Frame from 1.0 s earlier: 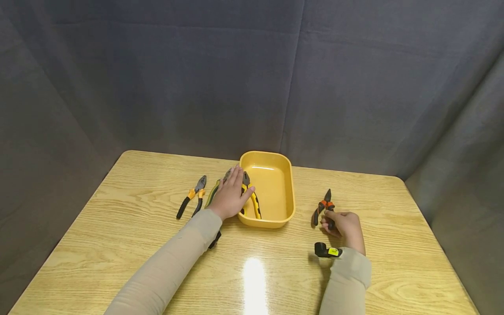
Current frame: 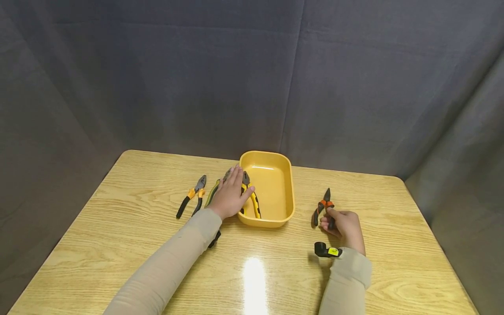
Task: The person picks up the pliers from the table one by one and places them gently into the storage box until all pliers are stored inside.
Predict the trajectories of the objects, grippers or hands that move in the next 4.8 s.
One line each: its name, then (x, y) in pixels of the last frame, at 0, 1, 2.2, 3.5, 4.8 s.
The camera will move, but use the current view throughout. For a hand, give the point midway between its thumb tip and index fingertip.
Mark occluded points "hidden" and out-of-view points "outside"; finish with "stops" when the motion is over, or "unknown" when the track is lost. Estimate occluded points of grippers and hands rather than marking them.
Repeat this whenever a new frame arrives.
orange and black needle-nose pliers: (326, 204) (325, 203) (320, 197) (317, 193) (316, 183)
right hand: (323, 208) (323, 207) (320, 203) (317, 198) (316, 190)

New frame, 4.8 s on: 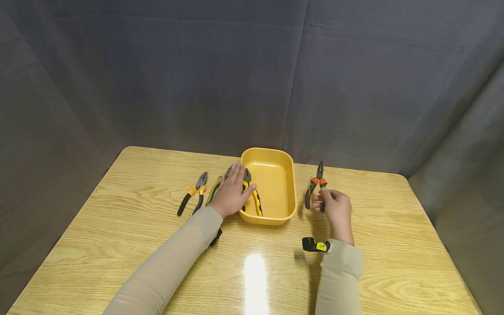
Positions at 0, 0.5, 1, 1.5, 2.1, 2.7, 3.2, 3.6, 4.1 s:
orange and black needle-nose pliers: (318, 181) (316, 178) (310, 177) (307, 176) (300, 175) (292, 175) (290, 175) (286, 174) (279, 175)
right hand: (319, 188) (316, 185) (311, 184) (308, 182) (301, 182) (295, 182) (293, 182) (288, 181) (282, 182)

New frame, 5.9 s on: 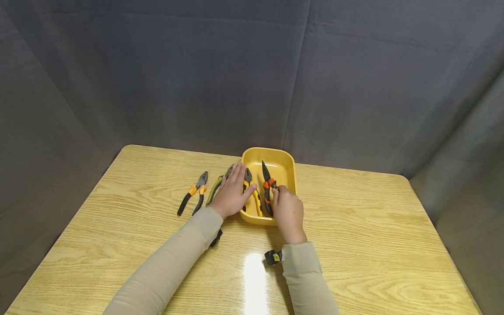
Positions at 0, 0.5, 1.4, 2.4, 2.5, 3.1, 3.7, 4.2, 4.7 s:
orange and black needle-nose pliers: (269, 184) (268, 187) (265, 190) stops

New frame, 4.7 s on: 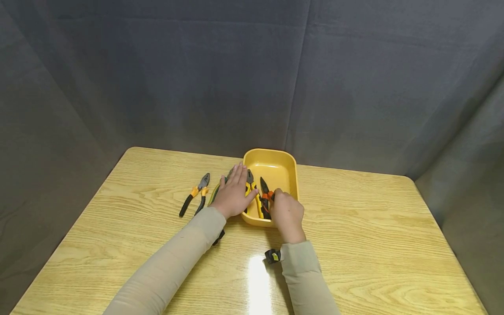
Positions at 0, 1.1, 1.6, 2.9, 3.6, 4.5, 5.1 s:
right hand: (273, 198) (271, 195) (277, 185) (286, 180) stops

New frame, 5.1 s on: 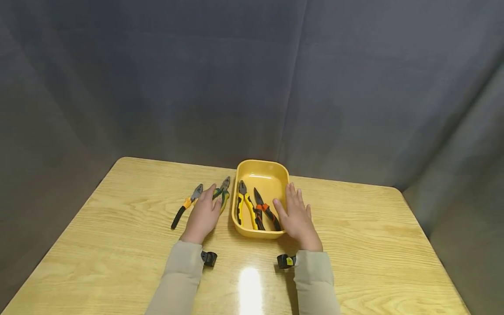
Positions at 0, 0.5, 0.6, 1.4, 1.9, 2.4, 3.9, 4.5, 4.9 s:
left hand: (221, 189) (219, 191) (218, 192) (217, 199) (215, 200) (214, 201) (223, 205) stops

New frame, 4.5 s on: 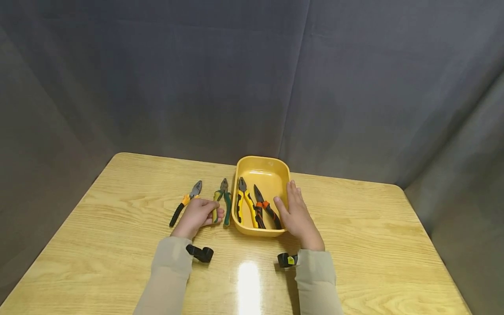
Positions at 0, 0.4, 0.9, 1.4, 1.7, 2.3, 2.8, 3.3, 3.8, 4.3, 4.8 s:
green and yellow pliers: (223, 193) (223, 193) (223, 193) (220, 192) (220, 189) (219, 186) (218, 182) (220, 179) (221, 176) (223, 176) (228, 177)
left hand: (223, 202) (223, 202) (222, 201) (220, 200) (220, 199) (218, 196) (218, 194) (218, 191) (219, 190) (220, 189) (226, 190)

